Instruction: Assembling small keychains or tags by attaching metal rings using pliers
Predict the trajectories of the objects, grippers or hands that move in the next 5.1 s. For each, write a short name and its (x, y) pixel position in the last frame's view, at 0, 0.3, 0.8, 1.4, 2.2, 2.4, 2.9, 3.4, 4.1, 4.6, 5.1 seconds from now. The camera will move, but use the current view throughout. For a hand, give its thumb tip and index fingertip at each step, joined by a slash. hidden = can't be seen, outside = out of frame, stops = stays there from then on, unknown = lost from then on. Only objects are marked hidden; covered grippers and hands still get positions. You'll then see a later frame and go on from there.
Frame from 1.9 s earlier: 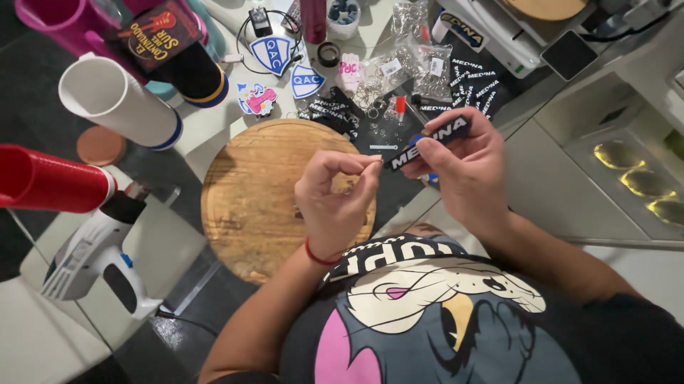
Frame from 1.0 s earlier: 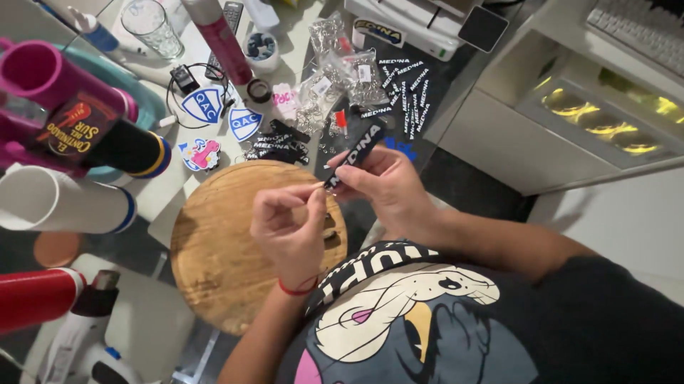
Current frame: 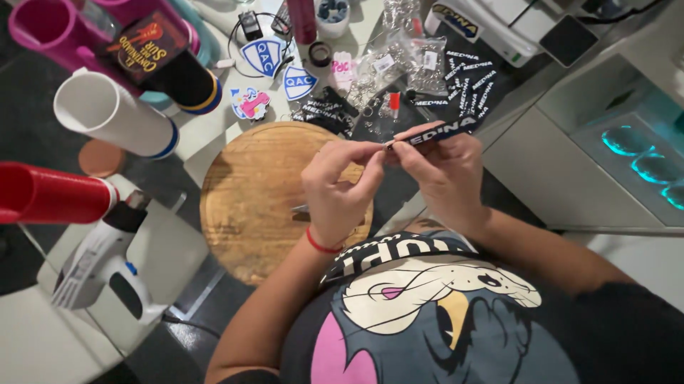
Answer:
needle-nose pliers: (303, 211) (303, 211) (303, 211) (333, 208) (404, 175) (399, 173) (399, 171) (399, 172) (402, 178) (414, 151) (417, 169)
black MEDINA tag: (433, 134) (414, 135) (364, 149) (322, 165) (329, 202) (331, 198) (331, 196) (338, 198) (336, 195) (330, 128) hidden
left hand: (382, 152)/(381, 147) (368, 155)/(368, 154) (354, 161)/(352, 160) (305, 166)/(305, 165) (321, 193)/(317, 203) (322, 192)/(318, 200) (320, 190)/(318, 203) (321, 190)/(323, 189) (307, 176)/(321, 185) (318, 124)/(320, 122) (315, 106)/(315, 105)
right hand: (394, 144)/(396, 140) (378, 150)/(380, 142) (372, 128)/(354, 144) (341, 214)/(344, 204) (421, 190)/(444, 171) (416, 189)/(436, 169) (414, 187)/(435, 171) (411, 189)/(438, 178) (415, 207)/(434, 204) (416, 174)/(421, 175) (411, 194)/(420, 183)

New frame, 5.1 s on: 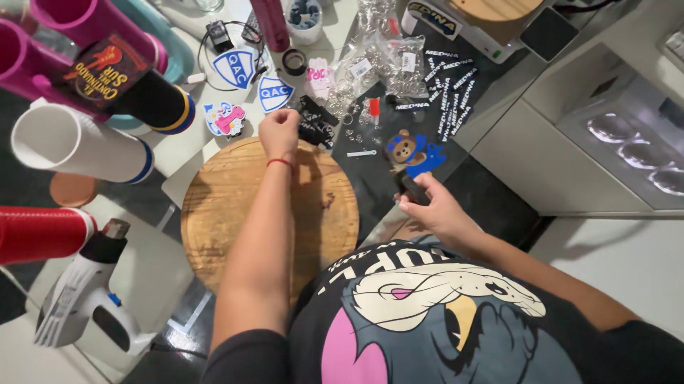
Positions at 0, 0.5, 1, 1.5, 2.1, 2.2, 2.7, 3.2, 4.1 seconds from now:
needle-nose pliers: (402, 178) (392, 174) (316, 183) (340, 190) (302, 187) stops
left hand: (296, 114)/(296, 113) (268, 120)/(264, 118) (303, 181)/(288, 168) (341, 164)/(339, 166) (353, 134)/(349, 132) (352, 131)/(350, 132) (357, 133)/(355, 128) (351, 127)/(355, 127) (385, 149)/(389, 138)
right hand: (397, 205)/(405, 193) (390, 197)/(394, 189) (325, 208)/(331, 193) (353, 204)/(351, 196) (425, 169)/(426, 166) (424, 168)/(425, 166) (429, 175)/(430, 172) (427, 174)/(426, 171) (390, 151)/(383, 147)

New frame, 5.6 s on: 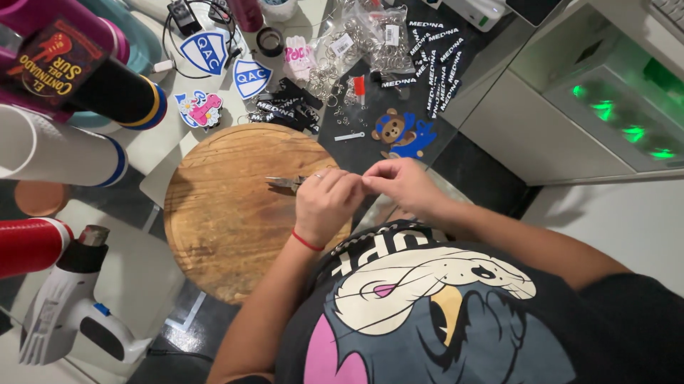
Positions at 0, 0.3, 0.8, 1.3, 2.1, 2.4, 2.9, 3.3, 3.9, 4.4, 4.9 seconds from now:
black MEDINA tag: (399, 82) (399, 82) (399, 82) (399, 82) (399, 82) (399, 82) (399, 82) (399, 82) (399, 82) (399, 82) (383, 102)
metal key ring with chain: hidden hidden hidden hidden (373, 137) (378, 151) (376, 160) (374, 157) (362, 155) (337, 182) (339, 181)
left hand: (357, 178)/(356, 182) (322, 184)/(325, 185) (310, 200)/(314, 200) (309, 194)/(312, 196) (334, 158)/(335, 154) (341, 163)/(347, 163) (341, 163)/(347, 167) (338, 167)/(346, 171) (348, 163)/(350, 164) (333, 178)/(335, 177) (334, 182)/(335, 181)
right hand: (363, 183)/(359, 183) (356, 118)/(357, 117) (337, 101)/(340, 98) (335, 109)/(343, 101) (363, 144)/(387, 131) (366, 157)/(399, 145) (361, 163)/(403, 153) (355, 160)/(393, 146) (360, 157)/(371, 141) (371, 114)/(374, 111) (383, 104)/(390, 97)

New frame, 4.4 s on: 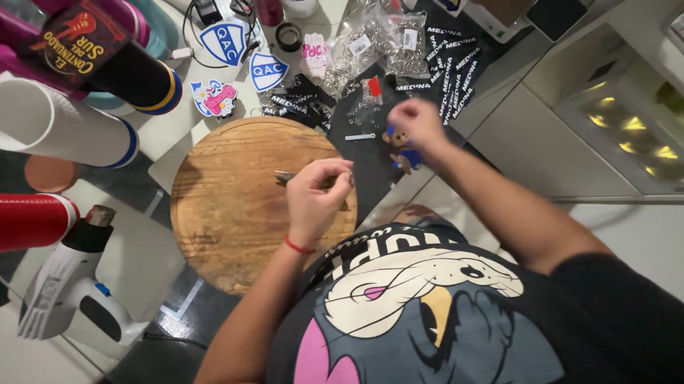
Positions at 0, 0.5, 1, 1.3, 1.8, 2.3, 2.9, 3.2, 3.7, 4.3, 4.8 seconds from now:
needle-nose pliers: (289, 177) (289, 177) (289, 177) (289, 177) (289, 177) (289, 177) (289, 177) (289, 177) (289, 177) (328, 191) (382, 182)
black MEDINA tag: (413, 86) (399, 103) (403, 102) (409, 99) (422, 122) (406, 152) (385, 177) (382, 176) (323, 188) (266, 235) (278, 238)
metal key ring with chain: (351, 179) (353, 179) (352, 172) (349, 172) (346, 159) hidden hidden hidden hidden hidden hidden
left hand: (348, 175)/(349, 174) (347, 179)/(349, 178) (352, 171)/(354, 169) (345, 167)/(347, 167) (340, 156)/(342, 156) (340, 164)/(344, 167) (340, 166)/(347, 169) (344, 167)/(348, 169) (314, 177)/(316, 178) (282, 191)/(283, 195) (309, 190)/(313, 198)
right hand: (387, 115)/(390, 113) (398, 107)/(405, 100) (400, 107)/(410, 102) (397, 102)/(401, 97) (408, 123)/(415, 109) (387, 147)/(408, 133) (377, 163)/(399, 149) (381, 158)/(400, 149) (354, 134)/(338, 156) (326, 189)/(338, 173) (396, 183)/(416, 170)

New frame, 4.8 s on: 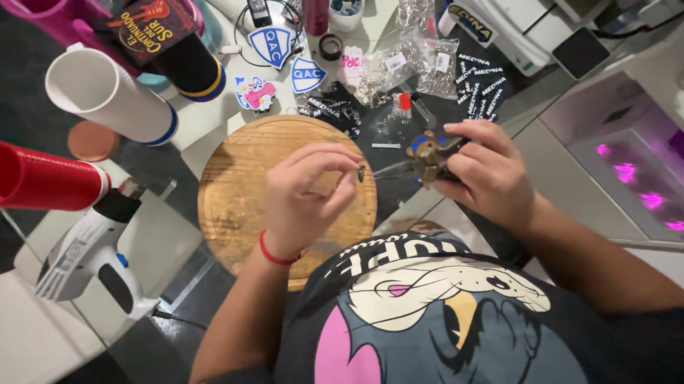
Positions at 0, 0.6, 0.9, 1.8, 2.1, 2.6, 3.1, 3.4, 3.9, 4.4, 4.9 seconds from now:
needle-nose pliers: (425, 163) (423, 164) (418, 169) (346, 182) (335, 193) (348, 195) stops
black MEDINA tag: (361, 174) (364, 180) (364, 178) (322, 152) (338, 136) (334, 110) hidden hidden hidden hidden hidden
left hand: (353, 169)/(357, 174) (359, 177)/(364, 178) (356, 168)/(363, 171) (304, 132)/(305, 130) (318, 122)/(315, 122) (314, 93)/(316, 90) (307, 108)/(303, 107) (308, 116)/(301, 116) (372, 134)/(365, 137) (378, 134)/(376, 131) (376, 108)/(372, 98)
right hand: (427, 176)/(446, 167) (424, 171)/(446, 168) (419, 183)/(440, 179) (355, 195)/(365, 187) (341, 181)/(347, 178) (427, 179)/(427, 181) (427, 137)/(429, 137) (430, 151)/(432, 152) (426, 153)/(428, 153) (441, 174)/(442, 173) (439, 174)/(439, 173)

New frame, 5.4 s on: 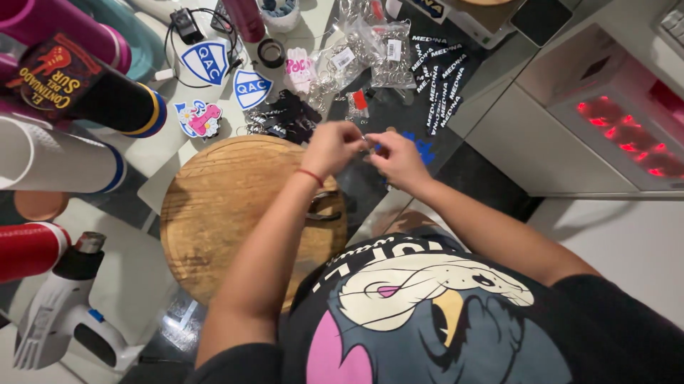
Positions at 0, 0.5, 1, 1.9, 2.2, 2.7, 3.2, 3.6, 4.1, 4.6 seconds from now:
metal key ring with chain: (368, 145) (378, 157) (394, 156) (354, 167) (325, 197) (306, 185) (302, 193) hidden hidden hidden
left hand: (365, 145)/(364, 140) (340, 134)/(341, 127) (339, 134)/(339, 129) (303, 184)/(304, 173) (278, 194)/(277, 185) (289, 193)/(287, 184) (302, 187)/(301, 182) (304, 195)/(301, 190) (302, 202)/(303, 204) (296, 200)/(296, 203)
right hand: (371, 157)/(366, 139) (384, 159)/(380, 156) (400, 158)/(400, 151) (353, 162)/(349, 152) (326, 205)/(325, 191) (324, 191)/(319, 188) (300, 203)/(297, 195) (306, 199)/(302, 191) (313, 198)/(310, 194) (312, 198)/(304, 198)

